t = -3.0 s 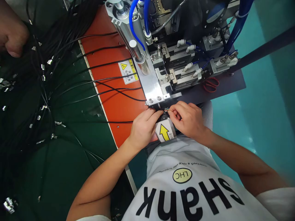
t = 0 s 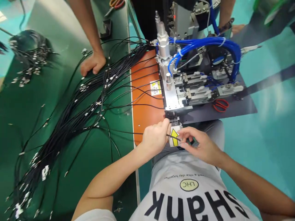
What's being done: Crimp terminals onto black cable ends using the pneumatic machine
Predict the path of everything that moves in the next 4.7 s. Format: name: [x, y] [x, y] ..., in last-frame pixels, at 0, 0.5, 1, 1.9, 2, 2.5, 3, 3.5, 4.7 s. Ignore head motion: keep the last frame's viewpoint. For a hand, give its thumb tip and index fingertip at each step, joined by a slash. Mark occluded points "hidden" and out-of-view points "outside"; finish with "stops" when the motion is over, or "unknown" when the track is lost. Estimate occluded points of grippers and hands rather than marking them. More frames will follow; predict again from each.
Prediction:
black cable: [129, 133] [135, 131] [137, 127] [138, 123] [138, 124] [137, 124] [138, 124] [138, 124] [137, 127]
left hand: [169, 126]/[166, 128] [178, 133]/[182, 130] [176, 131]/[180, 128] [175, 131]/[179, 127] [174, 131]/[179, 127] [173, 133]/[176, 132] [174, 132]/[178, 130] [179, 133]/[181, 127] [179, 128]/[176, 128]
right hand: [183, 143]/[179, 134] [184, 132]/[183, 127] [184, 128]/[183, 125] [182, 130]/[181, 124] [182, 128]/[182, 128] [186, 128]/[186, 133] [179, 134]/[181, 130] [179, 131]/[181, 131] [181, 128]/[181, 130]

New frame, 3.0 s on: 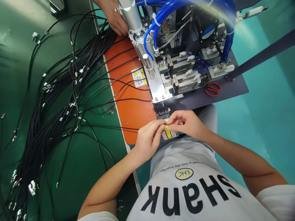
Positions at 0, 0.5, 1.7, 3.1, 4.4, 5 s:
black cable: [117, 127] [117, 127] [117, 131] [117, 131] [122, 115] [122, 115]
left hand: [163, 128]/[167, 125] [169, 129]/[170, 122] [168, 123]/[166, 123] [168, 123]/[166, 124] [157, 115]/[164, 109] [159, 115]/[165, 109]
right hand: [169, 130]/[171, 124] [169, 126]/[171, 126] [171, 123]/[171, 125] [169, 120]/[169, 123] [170, 106]/[171, 108] [170, 106]/[171, 108]

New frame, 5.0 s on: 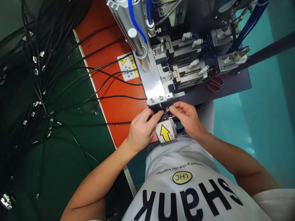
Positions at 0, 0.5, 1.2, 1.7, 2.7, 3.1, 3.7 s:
left hand: [155, 120]/[163, 112] [156, 119]/[163, 112] [155, 119]/[163, 112] [155, 119]/[163, 113] [156, 120]/[163, 113] [154, 120]/[163, 113] [151, 121]/[156, 116]
right hand: [170, 108]/[171, 110] [169, 107]/[171, 110] [173, 111]/[171, 113] [172, 110]/[171, 112] [172, 108]/[170, 109] [169, 109]/[171, 110] [176, 113]/[170, 109]

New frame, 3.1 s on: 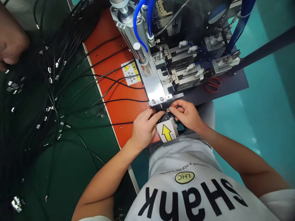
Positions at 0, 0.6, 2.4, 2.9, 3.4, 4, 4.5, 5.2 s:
black cable: [111, 125] [110, 125] [105, 104] stops
black cable: hidden hidden [99, 153] [101, 161] [104, 160] [106, 154] stops
left hand: [156, 119]/[164, 113] [153, 120]/[157, 116] [92, 161]/[100, 159] [146, 138]/[144, 136] [167, 140]/[171, 136] [168, 141]/[170, 135] [173, 136]/[171, 133] [169, 132]/[169, 132]
right hand: [169, 109]/[171, 110] [176, 112]/[170, 109] unknown

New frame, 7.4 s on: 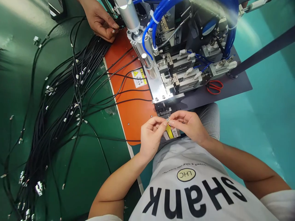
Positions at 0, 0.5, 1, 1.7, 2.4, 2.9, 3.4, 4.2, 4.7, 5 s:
black cable: [120, 140] [121, 140] [121, 140] [122, 122] [123, 119] stops
left hand: [167, 122]/[166, 125] [168, 122]/[167, 124] [170, 123]/[169, 125] [159, 116]/[167, 109] stops
right hand: [170, 122]/[169, 123] [172, 122]/[171, 122] [172, 120]/[172, 122] [171, 106]/[172, 108] [170, 105]/[172, 108] [170, 105]/[172, 107] [171, 105]/[172, 107] stops

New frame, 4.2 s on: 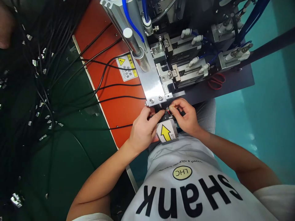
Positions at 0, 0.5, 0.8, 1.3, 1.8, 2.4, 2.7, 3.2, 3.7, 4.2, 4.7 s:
left hand: [157, 119]/[164, 112] [157, 120]/[164, 112] [156, 119]/[165, 112] [155, 119]/[164, 113] [155, 119]/[164, 113] [155, 119]/[163, 113] [154, 119]/[163, 113] [155, 120]/[164, 114] [156, 120]/[161, 114] [154, 121]/[160, 113] [145, 133]/[148, 119]

